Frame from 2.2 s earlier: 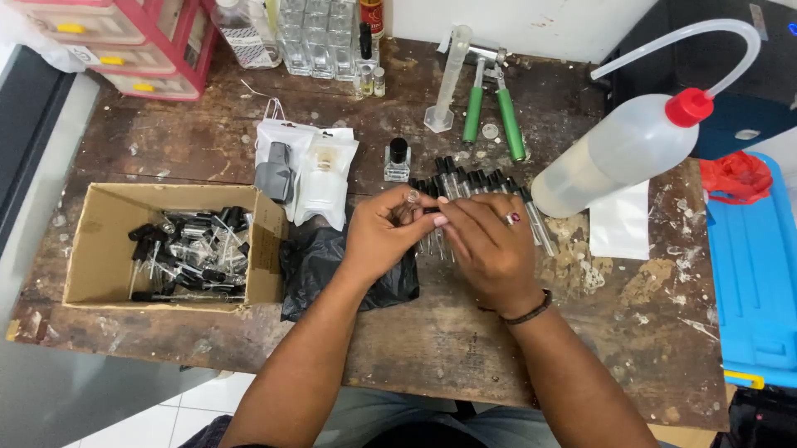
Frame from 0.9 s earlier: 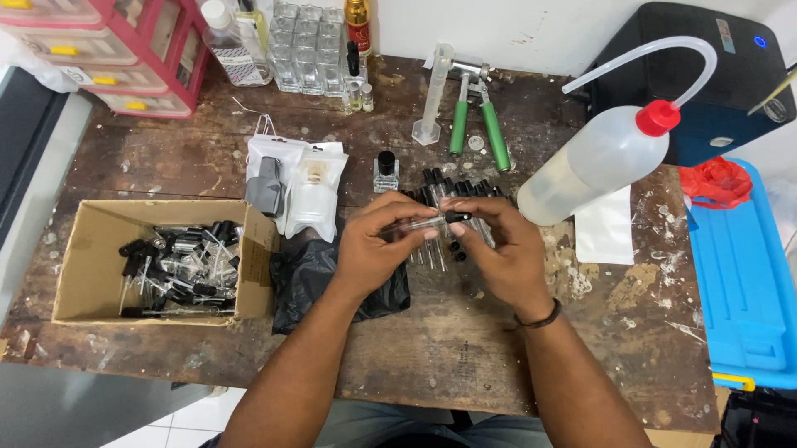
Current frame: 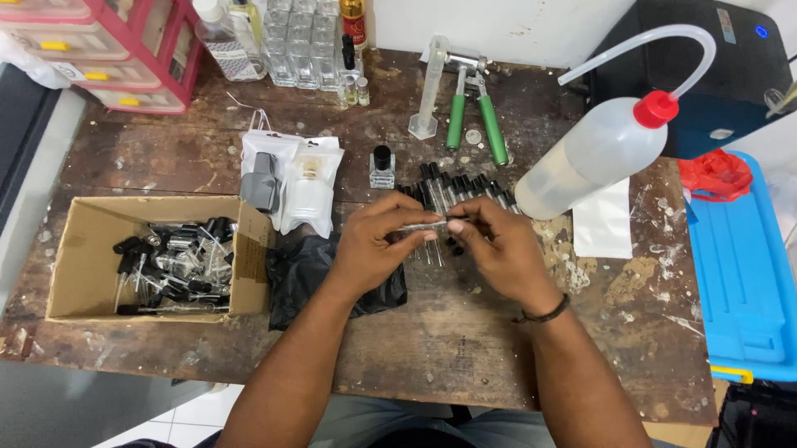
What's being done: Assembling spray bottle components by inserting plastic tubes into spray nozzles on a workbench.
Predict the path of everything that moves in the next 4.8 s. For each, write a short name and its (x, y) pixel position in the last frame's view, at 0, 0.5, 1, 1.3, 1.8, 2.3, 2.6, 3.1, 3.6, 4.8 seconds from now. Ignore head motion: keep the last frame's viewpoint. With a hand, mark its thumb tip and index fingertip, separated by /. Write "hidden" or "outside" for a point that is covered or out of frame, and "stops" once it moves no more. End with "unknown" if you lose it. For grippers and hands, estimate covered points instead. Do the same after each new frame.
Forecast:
slim glass vial: (418, 228) (383, 201) (416, 218) (430, 226) (426, 220) (427, 242) (419, 240) (441, 226) (452, 221) hidden
black spray nozzle with tube: (453, 223) (401, 177) (444, 202) (456, 212) (447, 203) (435, 261) (438, 257) (466, 222) (479, 195) hidden
small black cap: (457, 251) (457, 251) (497, 198) (494, 199) (454, 197) (436, 265) (443, 262) (471, 222) (483, 191) hidden
left hand: (433, 228)/(439, 215) (387, 194)/(391, 180) (429, 219)/(427, 203) (439, 230)/(433, 213) (433, 228)/(426, 209) (429, 228)/(432, 198) (405, 209)/(409, 189) (414, 217)/(419, 191) (436, 244)/(441, 228) (395, 238)/(383, 220)
right hand: (454, 224)/(451, 211) (457, 265)/(462, 251) (507, 205)/(511, 195) (494, 204)/(506, 190) (454, 226)/(465, 195) (446, 211)/(451, 195) (450, 230)/(450, 226) (447, 235)/(456, 222) (475, 203)/(470, 194) (485, 222)/(488, 207)

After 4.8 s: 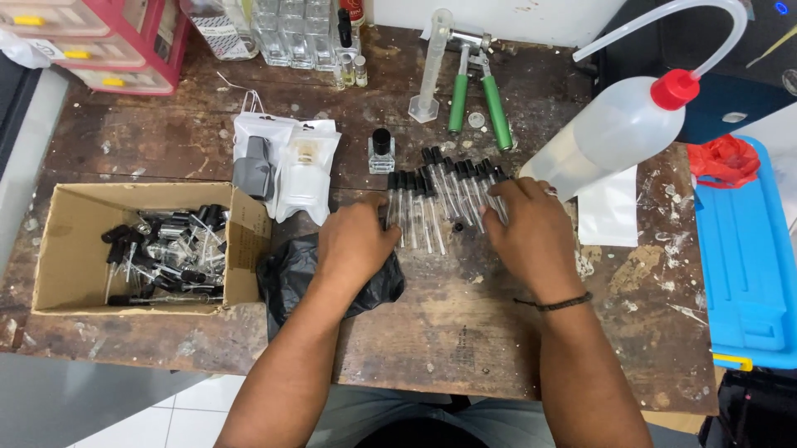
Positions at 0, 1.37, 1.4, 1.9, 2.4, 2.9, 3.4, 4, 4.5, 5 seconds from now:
slim glass spray vial with black top: hidden hidden hidden hidden (516, 226) (515, 220) (515, 216) (431, 216) (449, 227) (358, 161)
small black cap: hidden hidden hidden hidden hidden hidden (551, 226) (488, 219) (478, 221) (366, 130)
left hand: (395, 228)/(383, 209) (426, 258)/(399, 175) (429, 258)/(400, 174) (431, 250)/(399, 175) (431, 249)/(398, 183) (436, 243)/(399, 175) (451, 223)/(443, 206) (443, 223)/(431, 209) (453, 233)/(447, 225) (351, 176)/(350, 157)
right hand: (489, 211)/(492, 195) (518, 237)/(525, 213) (519, 234)/(528, 215) (441, 164)/(439, 156) (497, 157)/(516, 144) (518, 218)/(527, 218) (523, 221)/(519, 218) (498, 226)/(485, 202) (487, 227)/(484, 216) (540, 205)/(546, 189)

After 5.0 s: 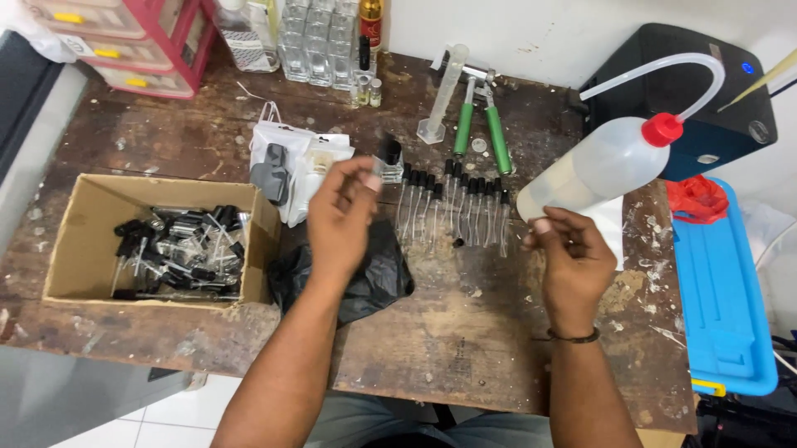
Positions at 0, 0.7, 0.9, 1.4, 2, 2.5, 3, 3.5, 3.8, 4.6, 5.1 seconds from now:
black plastic bag: (359, 276) (359, 276) (359, 276) (359, 276) (359, 276) (359, 276) (359, 276) (359, 276) (376, 263) (366, 262) (356, 265)
slim glass spray vial with black top: (377, 172) (395, 182) (394, 181) (404, 188) (404, 188) hidden hidden hidden hidden hidden hidden
small black cap: (387, 144) (399, 166) (396, 165) (403, 166) (403, 166) (403, 166) (403, 166) hidden hidden hidden hidden
slim glass spray vial with black top: (504, 221) (504, 221) (504, 221) (504, 221) (525, 219) (471, 220) (467, 224) (468, 227) (456, 259) (550, 228) (531, 198)
small black cap: (458, 243) (458, 243) (458, 243) (527, 234) (644, 220) (514, 221) (502, 227) (503, 232) (487, 259) (559, 226) (538, 214)
left hand: (370, 185)/(371, 168) (395, 197)/(388, 189) (400, 194)/(388, 185) (480, 220)/(475, 208) (526, 245)/(508, 237) (469, 226)/(473, 210) (468, 230)/(471, 216) (464, 241)/(465, 208) (387, 292)/(357, 249) (360, 295)/(345, 259) (349, 296)/(339, 282)
right hand: (541, 223)/(547, 209) (523, 227)/(524, 220) (511, 229)/(513, 221) (533, 225)/(546, 221) (649, 222)/(651, 206) (521, 226)/(516, 213) (511, 231)/(508, 216) (500, 237)/(507, 224) (482, 272)/(487, 260) (556, 233)/(565, 230) (522, 201)/(533, 188)

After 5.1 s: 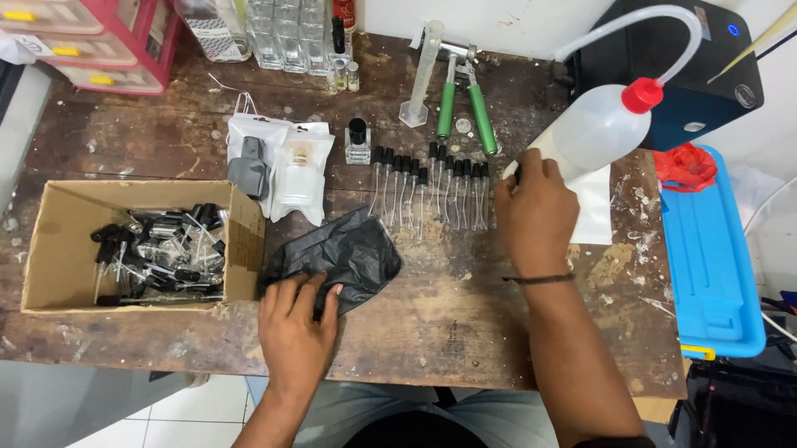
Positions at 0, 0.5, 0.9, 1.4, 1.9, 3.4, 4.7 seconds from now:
black plastic bag: (339, 259) (336, 262) (324, 266) (320, 273) (326, 275) (338, 272) (341, 274)
slim glass spray vial with black top: (517, 178) (504, 190) (496, 198) stops
small black cap: (523, 193) (505, 181) (492, 174) stops
handful of black caps: hidden hidden hidden hidden (375, 291) hidden (479, 276)
left hand: (337, 289)/(326, 276) (338, 300)/(323, 284) (315, 315)/(321, 297) (310, 311)/(325, 296) (316, 307)/(320, 295) (333, 308)/(334, 291) (339, 285)/(342, 252)
right hand: (508, 182)/(518, 168) (493, 184)/(491, 162) (379, 279)/(374, 275) (355, 298)/(357, 293) (366, 303)/(360, 287) (368, 298)/(376, 293) (492, 259)/(470, 253)

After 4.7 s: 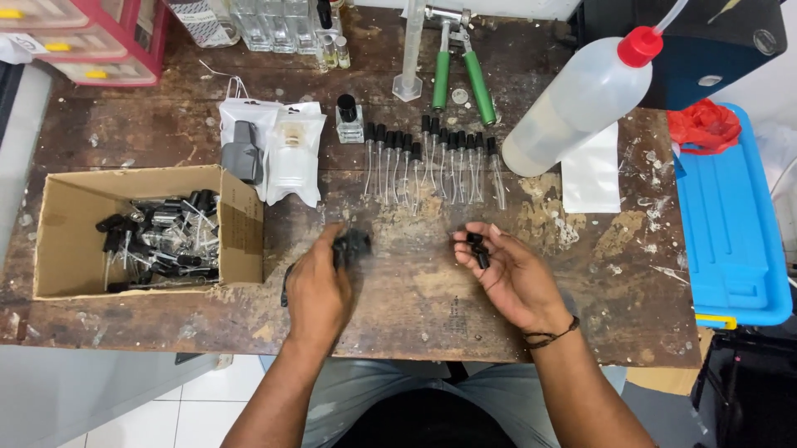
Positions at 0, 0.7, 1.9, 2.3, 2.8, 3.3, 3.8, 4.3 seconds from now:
black plastic bag: (339, 253) (314, 246) (291, 245) stops
handful of black caps: (478, 249) (498, 245) hidden hidden hidden hidden (463, 236) hidden
slim glass spray vial with black top: hidden (481, 165) (481, 165) (482, 168) (443, 195) (436, 197) (431, 195) (485, 168)
small black cap: hidden hidden (430, 183) (423, 176) (399, 160) (405, 165) (406, 166) (480, 142)
left hand: (338, 264)/(339, 231) (368, 236)/(341, 206) (434, 197)/(425, 183) (429, 185)/(427, 162) (396, 167)/(397, 151) (407, 173)/(401, 156) (410, 174)/(403, 156) (404, 168)/(406, 154)
right hand: (491, 231)/(468, 227) (503, 225)/(484, 219) (473, 195)/(486, 198) (479, 207)/(494, 207) (469, 221)/(477, 216) (460, 223)/(464, 219) (446, 226)/(457, 218) (485, 199)/(499, 202)

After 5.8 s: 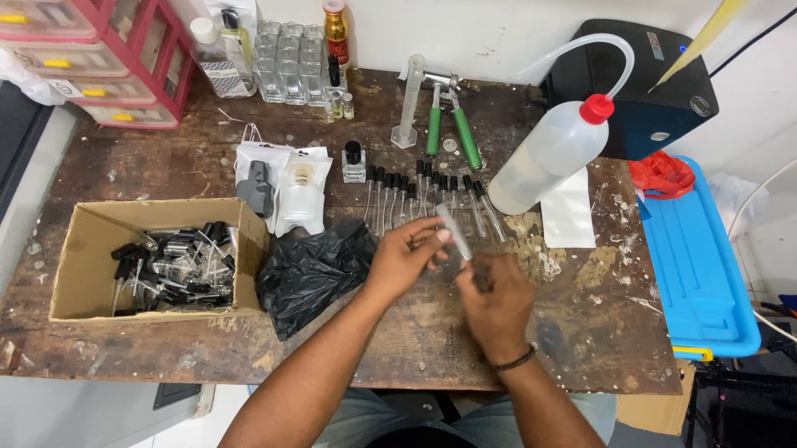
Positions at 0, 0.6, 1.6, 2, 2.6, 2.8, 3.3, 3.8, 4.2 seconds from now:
handful of black caps: hidden (466, 263) (495, 246) (482, 266) hidden hidden hidden hidden hidden
slim glass spray vial with black top: (455, 231) (424, 212) (441, 242) (452, 224) (472, 211) (464, 210) hidden hidden hidden
left hand: (444, 240)/(444, 225) (426, 220)/(430, 205) (450, 246)/(451, 236) (443, 235)/(451, 221) (421, 225)/(421, 211) (415, 221)/(420, 214) (415, 221)/(420, 217) (434, 234)/(437, 235) (445, 235)/(432, 215)
right hand: (470, 264)/(474, 263) (474, 257)/(458, 243) (465, 231)/(474, 227) (454, 247)/(481, 224) (470, 246)/(482, 247) (458, 241)/(473, 245) (432, 205)/(439, 174) (427, 208)/(437, 174) (437, 209)/(448, 179)

